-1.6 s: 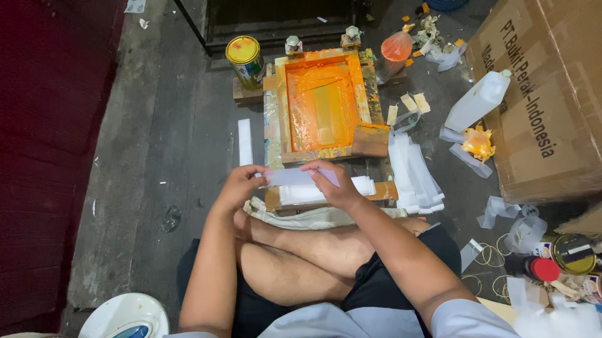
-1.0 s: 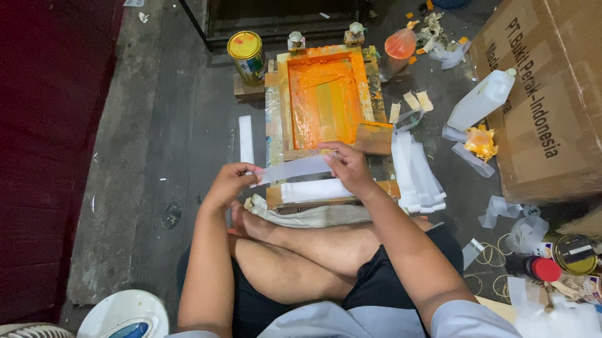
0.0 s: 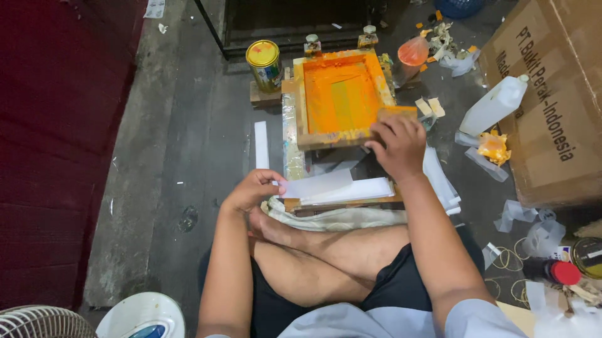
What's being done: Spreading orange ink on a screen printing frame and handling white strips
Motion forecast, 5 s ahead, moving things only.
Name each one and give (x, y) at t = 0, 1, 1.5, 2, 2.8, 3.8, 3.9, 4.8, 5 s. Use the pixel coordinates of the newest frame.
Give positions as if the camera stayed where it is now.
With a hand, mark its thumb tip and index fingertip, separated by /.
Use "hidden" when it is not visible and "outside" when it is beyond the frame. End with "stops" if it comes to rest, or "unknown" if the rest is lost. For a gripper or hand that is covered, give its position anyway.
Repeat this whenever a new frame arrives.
translucent white plastic strip: (316, 184) (335, 128) (333, 125) (340, 126) (346, 142) hidden hidden hidden hidden
orange-inked wooden screen printing frame: (342, 98) (346, 65) (342, 69) (343, 70) (344, 91) (342, 108) stops
wooden squeegee: (398, 117) (409, 64) (406, 68) (406, 69) (403, 103) (364, 123) (356, 113) (349, 132) (351, 143)
left hand: (288, 192)/(288, 182) (339, 158)/(336, 145) (343, 158)/(334, 138) (350, 166)/(341, 147) (313, 159)/(295, 149) (313, 165)/(299, 141) stops
right hand: (365, 143)/(373, 127) (368, 94)/(372, 77) (371, 97)/(371, 83) (370, 97)/(370, 83) (372, 136)/(375, 100) (366, 130)/(349, 119) (355, 120)/(342, 113) (347, 148)/(332, 123) (352, 148)/(343, 147)

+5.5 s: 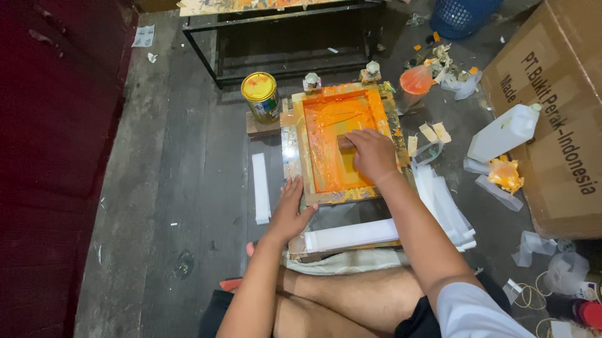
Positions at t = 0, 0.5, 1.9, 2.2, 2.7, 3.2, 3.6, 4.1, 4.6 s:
wooden squeegee: (354, 142) (351, 155) (349, 139) (349, 147) (354, 180) (351, 169) (349, 154) (350, 161) (352, 180)
left hand: (316, 207)/(302, 179) (317, 207)/(301, 179) (316, 206)/(309, 191) stops
right hand: (359, 153)/(347, 137) (358, 164)/(341, 150) (348, 152)/(339, 136) (346, 160)/(336, 140) (355, 186)/(340, 181) (355, 174)/(343, 169) (347, 163)/(338, 148) (349, 168)/(342, 159) (353, 182)/(351, 189)

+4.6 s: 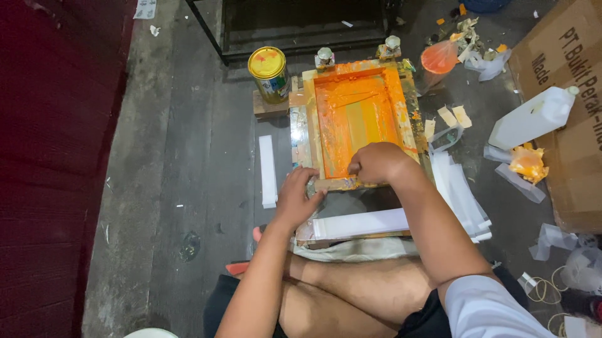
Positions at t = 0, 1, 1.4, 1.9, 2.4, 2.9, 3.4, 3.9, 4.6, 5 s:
wooden squeegee: (365, 167) (363, 140) (364, 167) (359, 134) (360, 148) (362, 155) (358, 129) (360, 153) (363, 132) (361, 130)
right hand: (366, 169)/(363, 177) (359, 152)/(356, 138) (367, 175)/(359, 175) (356, 143)/(348, 130) (353, 159)/(349, 142) (360, 161)/(360, 163) (358, 142)/(347, 121) (359, 163)/(352, 153) (362, 147)/(350, 127) (359, 142)/(348, 123)

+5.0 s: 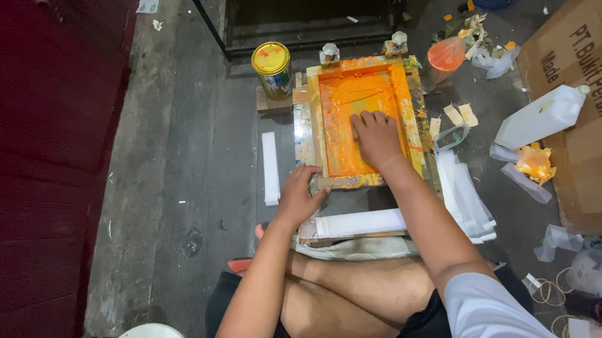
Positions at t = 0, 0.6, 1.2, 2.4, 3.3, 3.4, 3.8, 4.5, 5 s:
wooden squeegee: (366, 127) (367, 147) (368, 159) (367, 159) (366, 130) (367, 131) (367, 133) (370, 161) (366, 132)
right hand: (363, 138)/(353, 120) (368, 162)/(357, 148) (368, 163)/(355, 159) (370, 167)/(358, 166) (358, 133)/(353, 124) (358, 135)/(353, 124) (363, 145)/(354, 127) (367, 164)/(362, 171) (360, 141)/(353, 123)

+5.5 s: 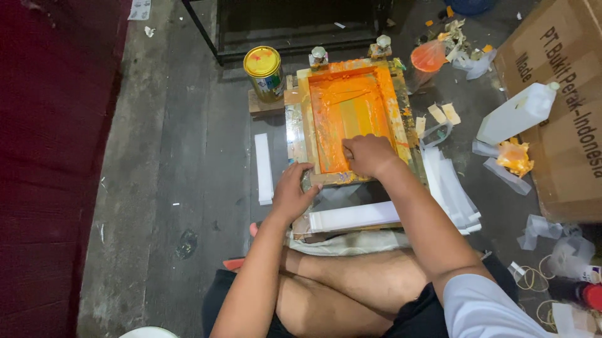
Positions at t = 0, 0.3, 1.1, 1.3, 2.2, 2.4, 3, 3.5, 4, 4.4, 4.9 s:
translucent white plastic strip: hidden hidden hidden hidden (353, 146) (352, 149) (344, 170) (344, 185) (347, 184) (349, 176) (365, 187)
orange-inked wooden screen printing frame: (350, 120) (350, 120) (352, 121) (352, 117) (362, 96) (360, 96) (361, 104) (360, 116) (353, 121) stops
wooden squeegee: (359, 150) (366, 162) (409, 161) (412, 154) (441, 104) (438, 107) (432, 119) (423, 144) (411, 159) stops
left hand: (319, 187)/(312, 168) (318, 190)/(313, 168) (319, 190)/(309, 172) (320, 185)/(307, 166) (356, 183)/(359, 157) (354, 178)/(359, 164) (324, 201)/(334, 190) (300, 198)/(297, 188) (301, 195)/(297, 185) (299, 195)/(295, 184) (327, 197)/(324, 188)
right hand: (355, 160)/(344, 148) (367, 171)/(354, 158) (392, 185)/(389, 151) (395, 179)/(390, 148) (404, 132)/(421, 105) (402, 135)/(419, 108) (401, 148)/(415, 120) (400, 169)/(406, 134) (391, 182)/(384, 148) (342, 212)/(340, 165) (328, 193)/(322, 173)

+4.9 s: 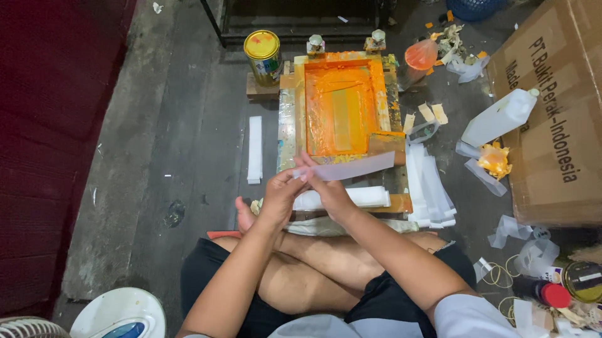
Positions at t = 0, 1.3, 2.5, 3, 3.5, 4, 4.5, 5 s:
translucent white plastic strip: (344, 169) (303, 159) (306, 149) (311, 150) (313, 150) (330, 150) (333, 161) (343, 160)
left hand: (308, 175)/(306, 167) (266, 163)/(264, 155) (263, 157)/(259, 155) (263, 161)/(267, 154) (273, 160)/(268, 151) (285, 163)/(280, 156) (301, 172)/(296, 169) (301, 170)/(293, 170)
right hand: (308, 170)/(306, 153) (329, 154)/(323, 145) (346, 148)/(342, 142) (357, 145)/(351, 136) (354, 144)/(354, 133) (332, 152)/(332, 145) (307, 168)/(310, 163) (315, 161)/(320, 155)

